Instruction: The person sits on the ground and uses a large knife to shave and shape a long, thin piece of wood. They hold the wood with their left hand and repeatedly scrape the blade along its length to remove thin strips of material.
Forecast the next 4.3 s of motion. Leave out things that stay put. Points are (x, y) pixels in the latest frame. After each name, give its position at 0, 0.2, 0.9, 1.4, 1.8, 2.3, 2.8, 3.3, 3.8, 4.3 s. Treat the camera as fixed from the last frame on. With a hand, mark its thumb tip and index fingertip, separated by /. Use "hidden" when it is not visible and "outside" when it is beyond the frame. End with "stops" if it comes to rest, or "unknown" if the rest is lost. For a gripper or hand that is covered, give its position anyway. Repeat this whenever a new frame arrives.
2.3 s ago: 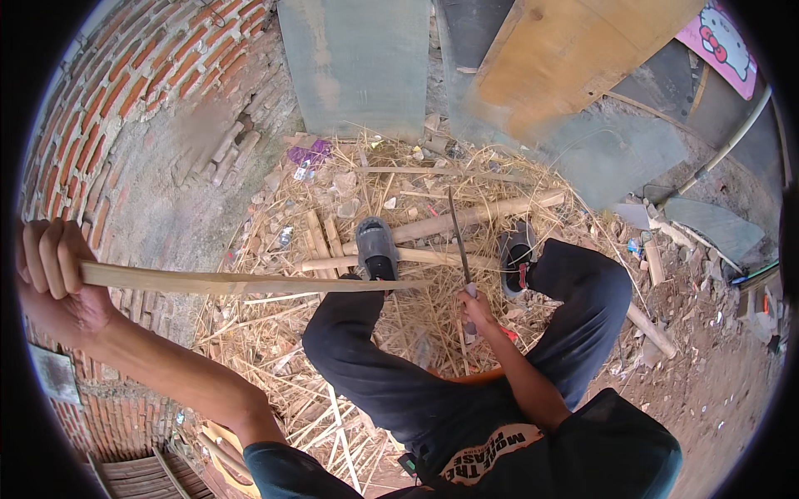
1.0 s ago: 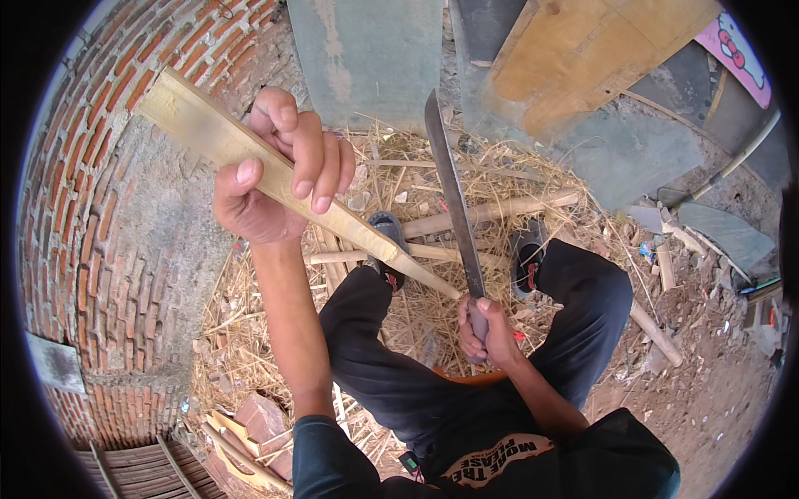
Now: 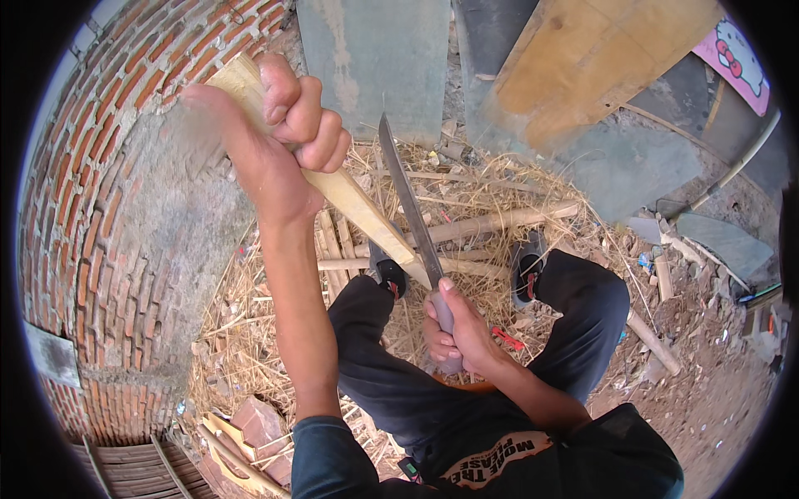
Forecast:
long bamboo strip: (337, 190) (336, 195) (326, 203) (328, 220) (318, 219) (320, 232) (278, 291) (351, 318) (508, 245) (545, 261)
large machete knife: (418, 227) (436, 209) (412, 241) (416, 250) (428, 261) (440, 277) (430, 270) (525, 173) (675, 164) (665, 150)
left hand: (180, 97)/(273, 114) (178, 102)/(273, 122) (163, 124)/(259, 135) (144, 156)/(243, 162) (139, 162)/(229, 166) (129, 182)/(214, 173) (51, 287)/(90, 278) (140, 486)/(153, 486) (241, 370)/(231, 357) (429, 409)/(428, 378)
right hand: (452, 277)/(436, 316) (461, 279)/(443, 317) (435, 286)/(428, 320) (437, 289)/(432, 320) (436, 302)/(437, 326) (448, 314)/(451, 333) (436, 321)/(439, 335) (474, 218)/(471, 231) (626, 159)/(632, 179) (622, 148)/(631, 172)

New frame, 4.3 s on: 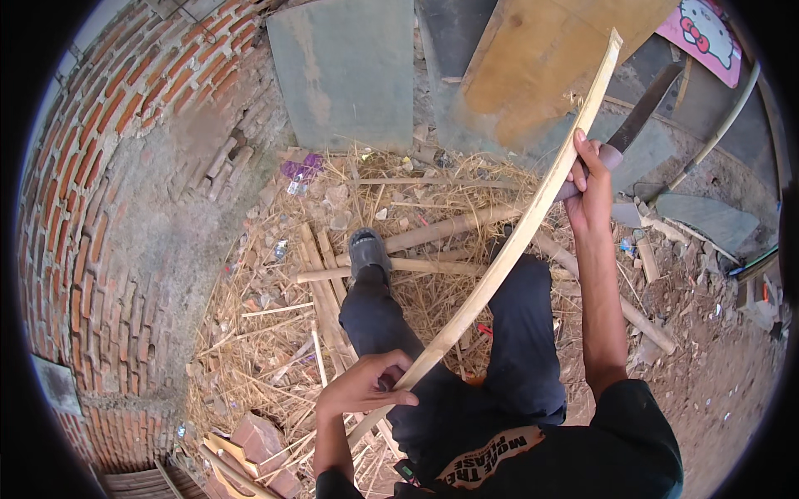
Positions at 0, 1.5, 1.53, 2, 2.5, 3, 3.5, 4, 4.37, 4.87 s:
long bamboo strip: (514, 249) (459, 164) (458, 158) (472, 166) (477, 165) (466, 149) (452, 159) (482, 163) (460, 181) (448, 199)
large machete knife: (627, 131) (368, 285) (367, 273) (388, 233) (384, 251) (375, 261) (386, 172) (379, 258) (389, 212) (400, 172)
left hand: (415, 405)/(413, 375) (441, 313)/(442, 319) (440, 314)/(441, 321) (428, 327)/(423, 325) (444, 319)/(433, 319) (436, 300)/(436, 304) (428, 326)/(433, 336) (436, 324)/(436, 342) (429, 333)/(428, 355) (419, 345)/(417, 369)
right hand: (583, 134)/(595, 156) (486, 276)/(473, 247) (486, 271)/(473, 243) (501, 242)/(496, 230) (494, 265)/(485, 244) (487, 274)/(479, 251) (498, 210)/(497, 191) (497, 263)/(488, 243) (496, 236)/(489, 219) (502, 210)/(495, 197)

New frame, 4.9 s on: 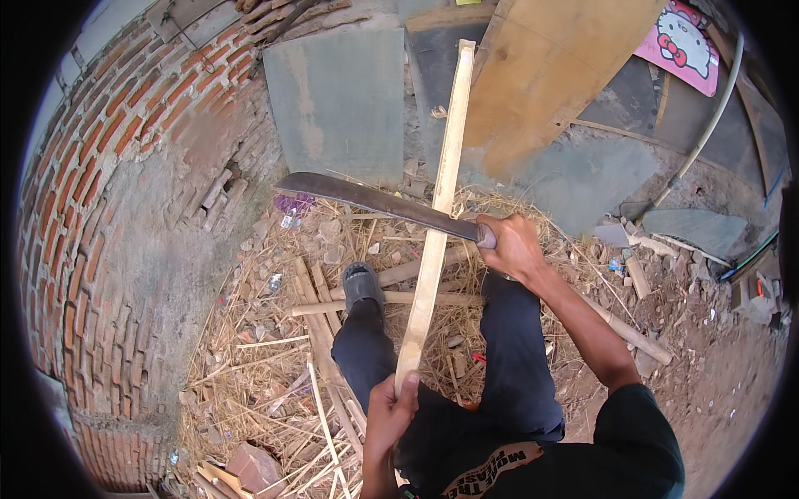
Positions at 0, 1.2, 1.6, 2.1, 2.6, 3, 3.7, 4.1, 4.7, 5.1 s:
long bamboo strip: (439, 231) (450, 253) (411, 279) (449, 234) (464, 237) (474, 226) (481, 197) (476, 181) (471, 205) (463, 239)
large machete knife: (393, 206) (435, 177) (521, 90) (490, 140) (514, 145) (531, 138) (407, 205) (380, 293) (390, 240) (401, 213)
left hand: (416, 371)/(415, 394) (396, 403)/(396, 420) (350, 441)/(352, 445) (382, 408)/(380, 418) (403, 393)/(398, 394) (410, 400)/(402, 384) (420, 353)/(422, 364) (426, 339)/(427, 347) (421, 363)/(419, 370) (408, 386)/(402, 393)
right hand: (492, 240)/(485, 227) (512, 211)/(506, 203) (545, 155)/(548, 155) (495, 218)/(483, 225) (487, 203)/(485, 204) (486, 206)/(485, 202) (485, 259)/(500, 249) (460, 307)/(483, 277) (480, 245)/(500, 230) (487, 228)/(505, 215)

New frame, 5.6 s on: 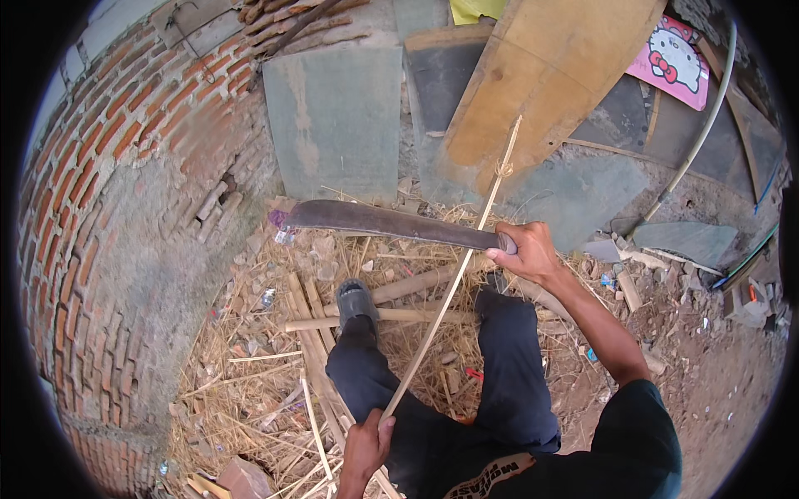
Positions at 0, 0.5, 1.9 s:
long bamboo strip: (461, 272) (446, 288) (412, 244)
large machete knife: (409, 226) (413, 238) (553, 339)
left hand: (391, 419)/(383, 423) (368, 431)/(362, 431) (359, 393)/(378, 418)
right hand: (488, 247)/(504, 237) (498, 238)/(513, 227) (538, 372)/(548, 371)

